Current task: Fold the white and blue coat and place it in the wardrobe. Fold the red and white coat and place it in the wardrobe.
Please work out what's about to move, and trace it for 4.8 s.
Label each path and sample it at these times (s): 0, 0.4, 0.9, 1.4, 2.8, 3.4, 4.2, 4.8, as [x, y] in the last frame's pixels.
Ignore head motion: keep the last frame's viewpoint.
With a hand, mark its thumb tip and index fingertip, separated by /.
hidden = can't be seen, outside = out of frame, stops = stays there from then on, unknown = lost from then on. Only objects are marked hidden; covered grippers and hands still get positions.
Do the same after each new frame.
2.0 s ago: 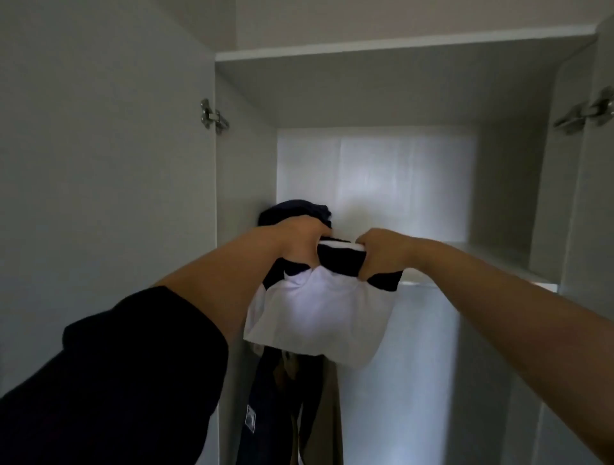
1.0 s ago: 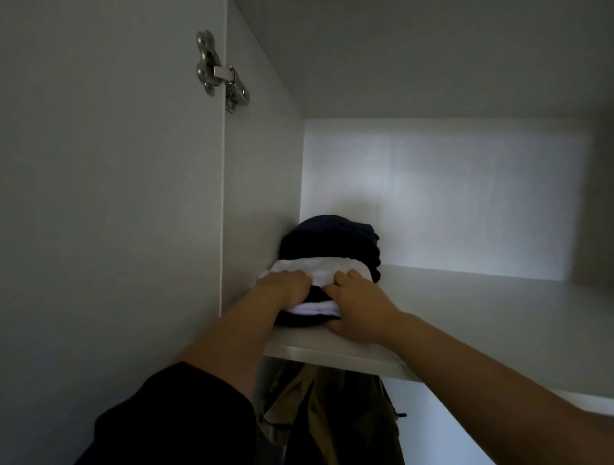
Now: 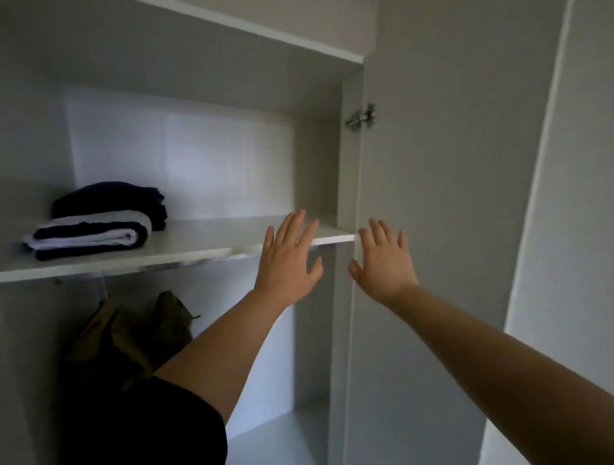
left hand: [319, 257]/[314, 217] outside outside unknown
right hand: [349, 257]/[360, 226] outside unknown

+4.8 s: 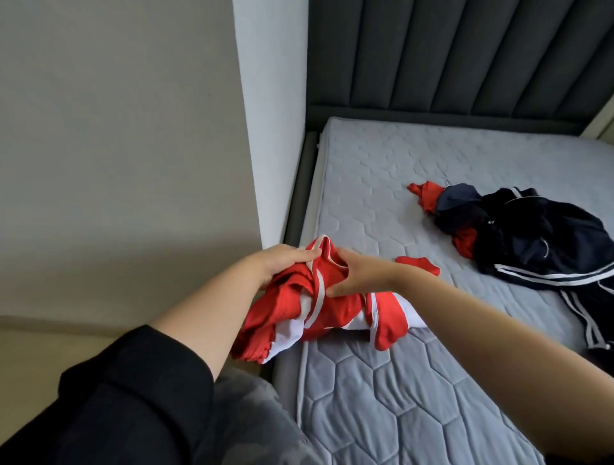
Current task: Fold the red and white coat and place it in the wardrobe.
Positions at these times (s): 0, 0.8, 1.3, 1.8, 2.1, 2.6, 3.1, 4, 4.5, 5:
red and white zip coat: [321, 307] [34, 280] outside outside outside outside outside outside outside outside
left hand: [325, 254]/[321, 268] outside unknown
right hand: [321, 292]/[320, 260] outside outside outside outside outside outside outside outside outside

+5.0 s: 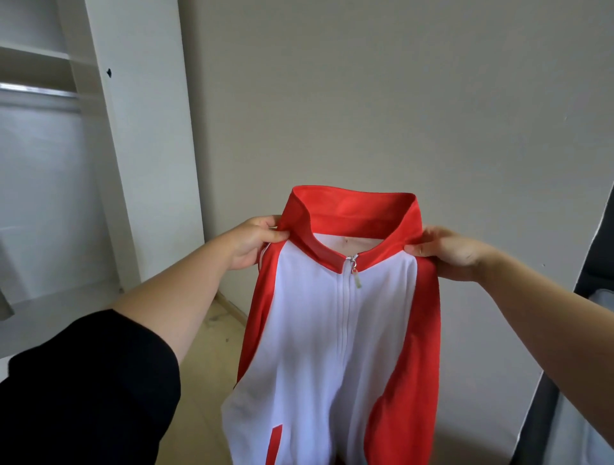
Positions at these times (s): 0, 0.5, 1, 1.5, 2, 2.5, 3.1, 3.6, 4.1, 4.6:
red and white zip coat: [341, 340] [344, 356] [350, 352] [349, 334] [361, 307] [518, 340] outside outside outside outside
left hand: [290, 237]/[301, 225] [306, 251]/[305, 256] [306, 260]/[303, 256] [313, 248]/[306, 247] [323, 250]/[321, 249] [433, 195]/[439, 194] outside outside outside outside
right hand: [398, 252]/[384, 247] [392, 261]/[394, 259] [408, 256]/[415, 255] [401, 248]/[410, 248] [410, 245]/[417, 251] outside outside outside outside outside

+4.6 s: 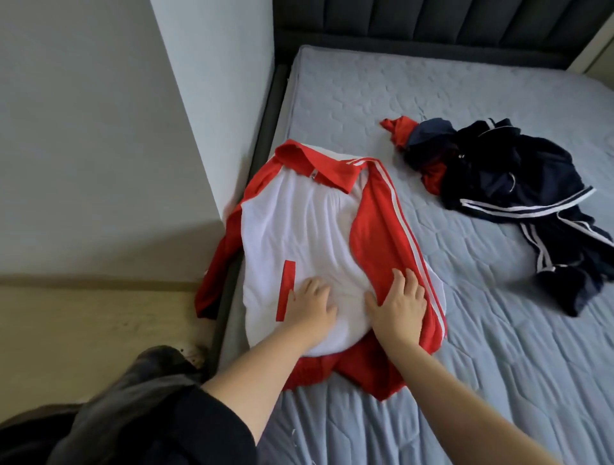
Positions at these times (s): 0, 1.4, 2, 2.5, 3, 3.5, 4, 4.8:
red and white zip coat: [331, 264] [347, 259] [347, 289] [344, 284] [347, 284] [342, 274] [343, 275] [337, 275]
left hand: [333, 302]/[328, 278] [289, 347]/[296, 349] [257, 313]/[240, 311] [241, 313]/[230, 321] [232, 289]/[234, 292] [212, 245]/[229, 246] [230, 239]/[237, 243] [173, 244]/[172, 240]
right hand: [369, 294]/[395, 275] [411, 337]/[408, 329] [378, 324]/[382, 300] [341, 321]/[349, 293] [285, 271]/[294, 244] [276, 262]/[288, 236] stops

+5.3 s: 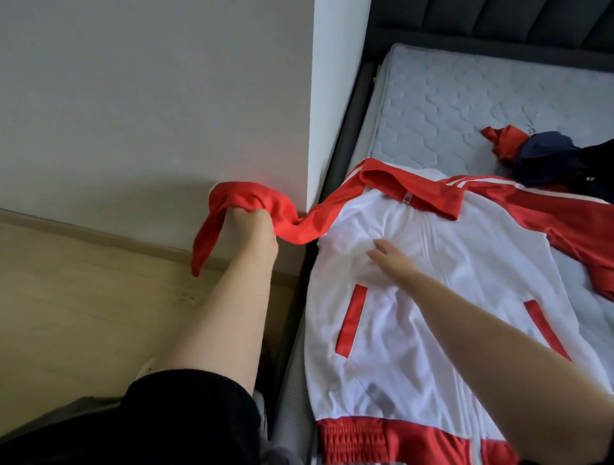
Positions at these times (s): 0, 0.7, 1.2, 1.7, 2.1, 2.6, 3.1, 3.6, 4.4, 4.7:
red and white zip coat: [432, 302] [440, 320] [440, 317] [439, 314] [431, 309] [426, 298] [433, 307] [434, 315] [441, 316] [442, 319]
left hand: [263, 220]/[257, 202] [329, 286]/[327, 276] [358, 303]/[361, 297] [359, 291]/[358, 286] [337, 242]/[342, 243] [318, 232]/[325, 236] [347, 248]/[345, 222] [412, 309]/[413, 275] [416, 329]/[413, 292] [425, 318]/[418, 281]
right hand: [368, 251]/[370, 242] [501, 278]/[465, 298] [518, 353]/[506, 352] [491, 318]/[491, 308] [398, 257]/[409, 240] [412, 200]/[410, 211] [413, 228]/[418, 250] [487, 297]/[491, 299] [488, 350]/[506, 328] [492, 332]/[509, 319]

